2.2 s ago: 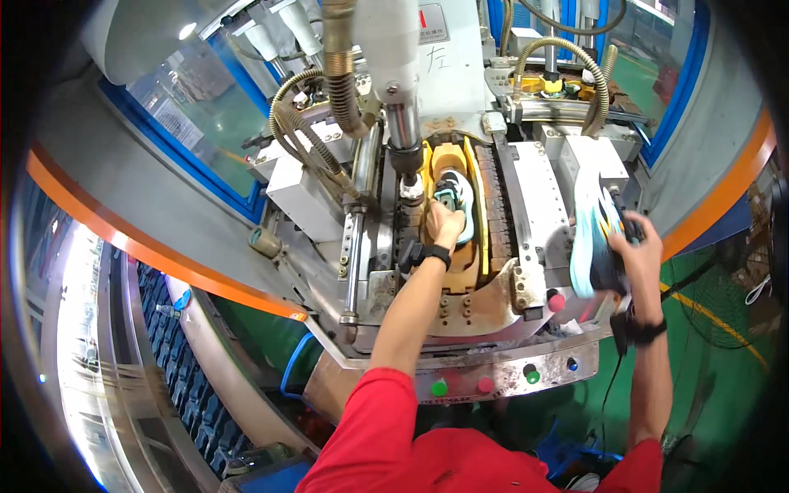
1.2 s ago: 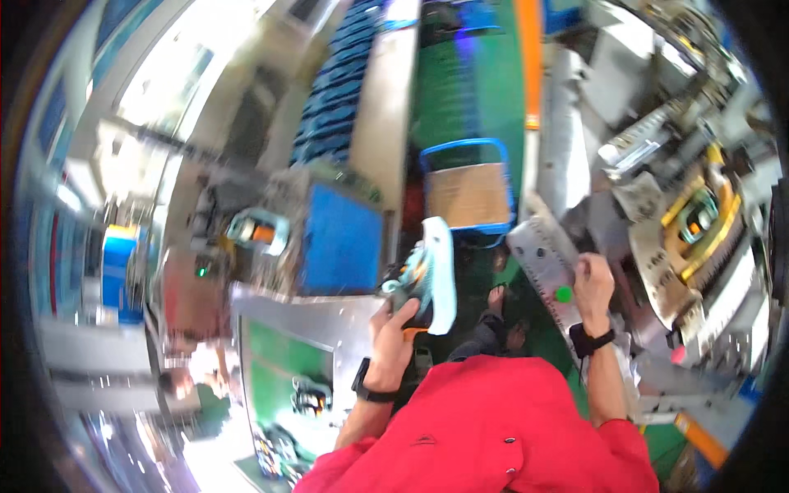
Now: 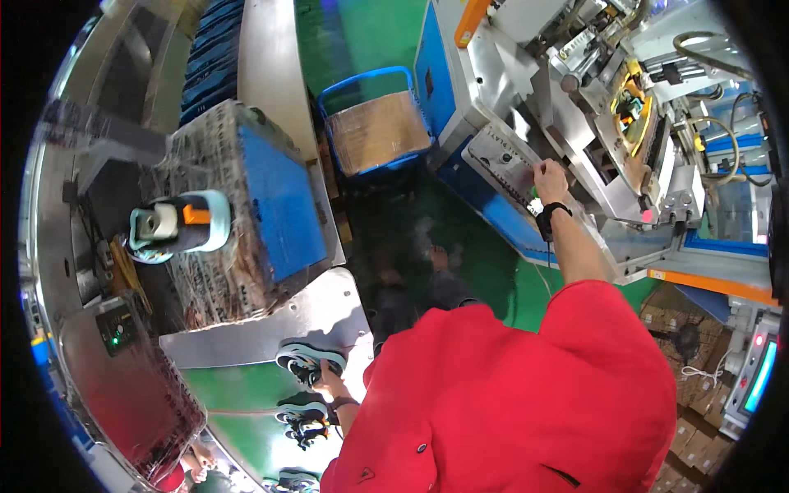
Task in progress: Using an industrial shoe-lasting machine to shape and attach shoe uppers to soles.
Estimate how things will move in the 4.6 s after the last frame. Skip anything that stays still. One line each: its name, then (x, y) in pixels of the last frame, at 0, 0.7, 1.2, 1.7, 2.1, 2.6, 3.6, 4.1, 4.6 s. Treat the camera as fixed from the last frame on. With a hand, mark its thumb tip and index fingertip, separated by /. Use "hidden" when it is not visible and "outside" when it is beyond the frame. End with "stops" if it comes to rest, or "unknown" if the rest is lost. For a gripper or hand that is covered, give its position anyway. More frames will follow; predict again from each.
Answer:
black and mint sneaker: (309, 364) (300, 363) (220, 413) hidden hidden hidden hidden hidden (228, 441)
black and mint sneaker: (180, 226) (180, 226) (190, 203) (149, 242) (263, 229) (657, 226) (668, 167) (613, 124) (622, 127)
black and mint sneaker: hidden hidden hidden hidden hidden (704, 203) (687, 155) (615, 152) (533, 308)
left hand: (322, 360)/(315, 371) (314, 348)/(307, 351) (229, 399)/(233, 407) (303, 335)/(304, 327) (301, 298)/(281, 253) (658, 224)/(647, 197) (639, 162)/(634, 153) (517, 217)/(491, 190) (466, 315)/(445, 305)
right hand: (536, 164)/(542, 169) (305, 102)/(285, 62) (195, 191)/(156, 175) (175, 241)/(137, 212) (334, 296)/(328, 190) (657, 248)/(668, 237) (680, 164)/(682, 169) (616, 122)/(628, 120) (520, 187)/(517, 181)

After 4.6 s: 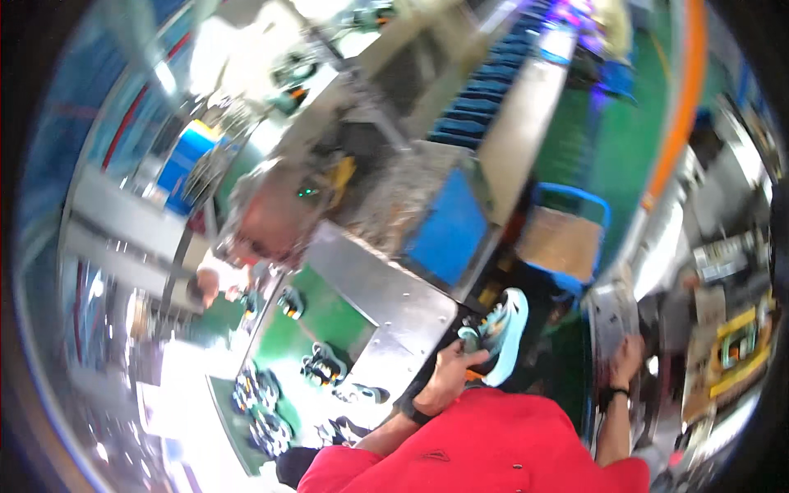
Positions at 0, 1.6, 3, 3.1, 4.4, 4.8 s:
black and mint sneaker: (496, 336) (334, 380) stops
black and mint sneaker: hidden hidden hidden hidden (514, 386) (388, 369)
left hand: (484, 353)/(482, 340) (357, 292)/(370, 279) unknown
right hand: (622, 344)/(625, 338) (215, 148)/(199, 115) unknown

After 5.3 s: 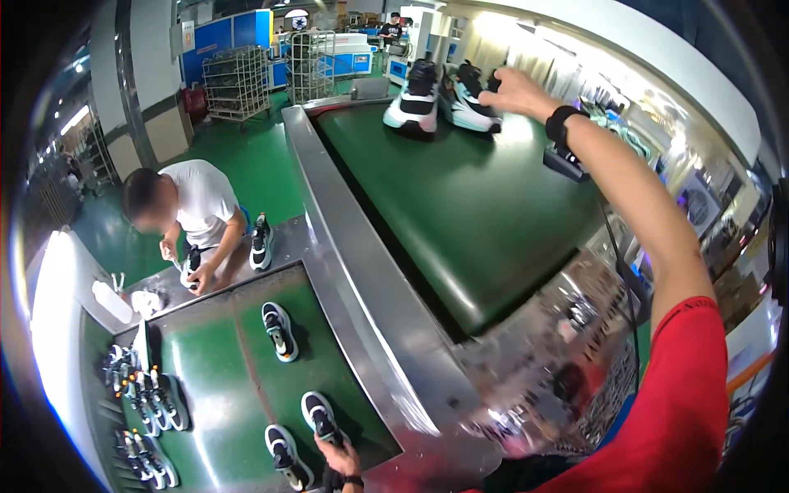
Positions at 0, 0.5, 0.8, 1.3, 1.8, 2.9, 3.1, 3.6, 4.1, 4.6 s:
black and mint sneaker: (324, 423) (323, 420) (301, 429) stops
black and mint sneaker: (470, 101) (482, 114) (539, 165) (681, 436) hidden outside outside hidden hidden hidden
black and mint sneaker: hidden hidden hidden hidden hidden hidden hidden outside outside (278, 350)
left hand: (344, 443)/(315, 434) (346, 436)/(320, 428) (362, 450)/(328, 444) (649, 421)/(659, 432) unknown
right hand: (480, 99)/(498, 87) (489, 117)/(503, 95) (534, 168)/(540, 144) (687, 442)/(701, 420) unknown

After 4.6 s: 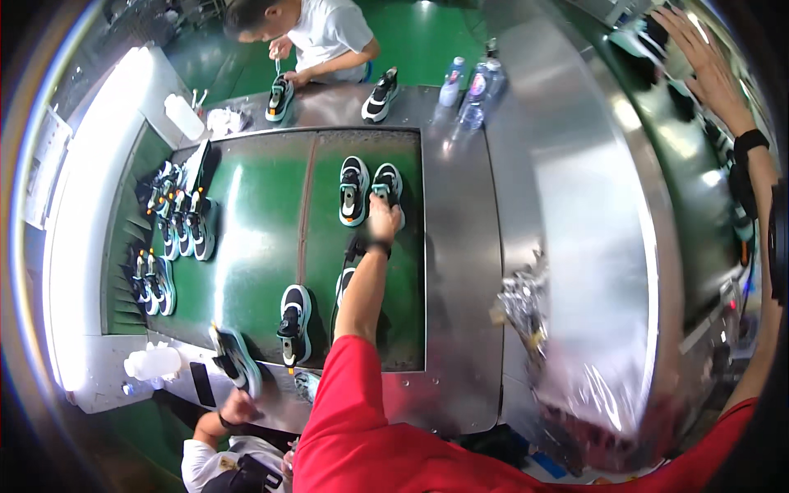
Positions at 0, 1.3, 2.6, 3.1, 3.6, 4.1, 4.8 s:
black and mint sneaker: (386, 195) hidden hidden hidden (342, 223) stops
black and mint sneaker: hidden hidden outside outside (441, 492) (383, 314) (365, 208)
left hand: (399, 207)/(379, 194) outside outside outside outside (386, 338)/(378, 331) (377, 226)/(369, 203)
right hand: (691, 72)/(664, 21) outside outside outside outside unknown

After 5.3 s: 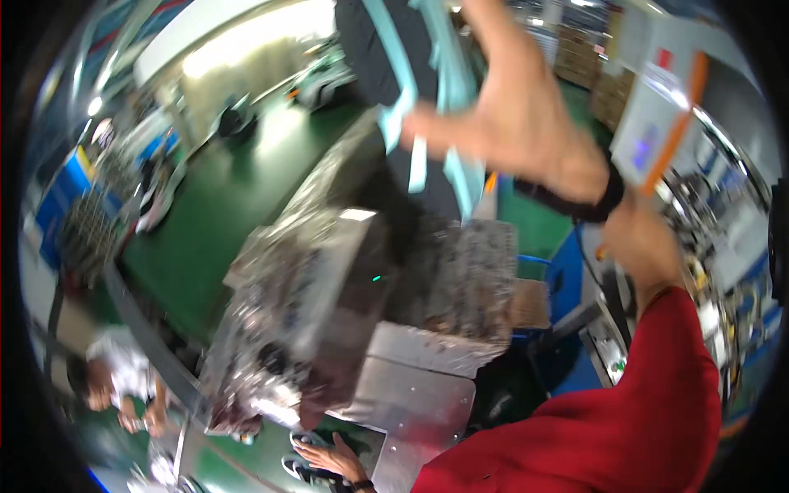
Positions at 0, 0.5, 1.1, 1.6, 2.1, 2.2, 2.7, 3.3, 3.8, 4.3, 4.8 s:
black and mint sneaker: (316, 447) hidden hidden hidden hidden hidden (318, 479) stops
black and mint sneaker: (415, 92) (690, 329) (708, 416) (718, 385) (685, 342) (691, 329) (694, 337) hidden hidden hidden hidden
black and mint sneaker: hidden hidden (704, 361) (695, 351) (661, 329) (637, 343) (549, 446) (269, 438) (223, 422) hidden hidden
black and mint sneaker: hidden hidden hidden hidden hidden hidden hidden (167, 171) (149, 172) (471, 79) (720, 362)
left hand: (337, 434)/(302, 441) (648, 362)/(652, 338) (699, 371)/(694, 357) (692, 349)/(690, 347) (643, 352)/(634, 338) (619, 368)/(611, 358) (533, 452)/(527, 452) (275, 437)/(272, 437) (251, 430)/(232, 437) (468, 433)/(461, 412) (697, 371)/(694, 352)
right hand: (412, 120)/outside (690, 354)/(717, 318) (707, 423)/(711, 423) (724, 381)/(726, 385) (686, 338)/(692, 339) (684, 338)/(691, 331) (616, 370)/(616, 365) (258, 126)/(189, 133) (164, 160)/(138, 167) (500, 168)/(496, 88) (717, 377)/(722, 350)

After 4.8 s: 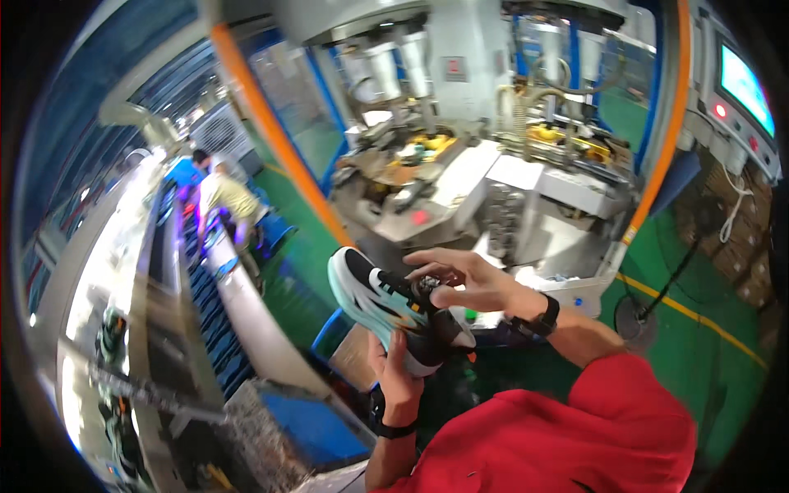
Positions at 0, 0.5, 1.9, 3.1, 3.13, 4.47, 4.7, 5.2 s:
black and mint sneaker: (394, 311) (617, 184) (505, 171) hidden hidden hidden hidden hidden
black and mint sneaker: hidden (567, 157) (423, 364) outside outside hidden hidden hidden
black and mint sneaker: hidden hidden hidden hidden hidden (608, 177) (663, 144) (664, 135)
black and mint sneaker: hidden hidden hidden hidden hidden (617, 131) (617, 131) (570, 147)
left hand: (400, 331)/(389, 308) (577, 185)/(556, 182) (440, 397)/(427, 397) outside outside (559, 240)/(545, 229) (619, 191)/(596, 189) (579, 164)/(560, 160)
right hand: (427, 309)/(409, 267) (624, 201)/(629, 188) (491, 226)/(488, 222) unknown

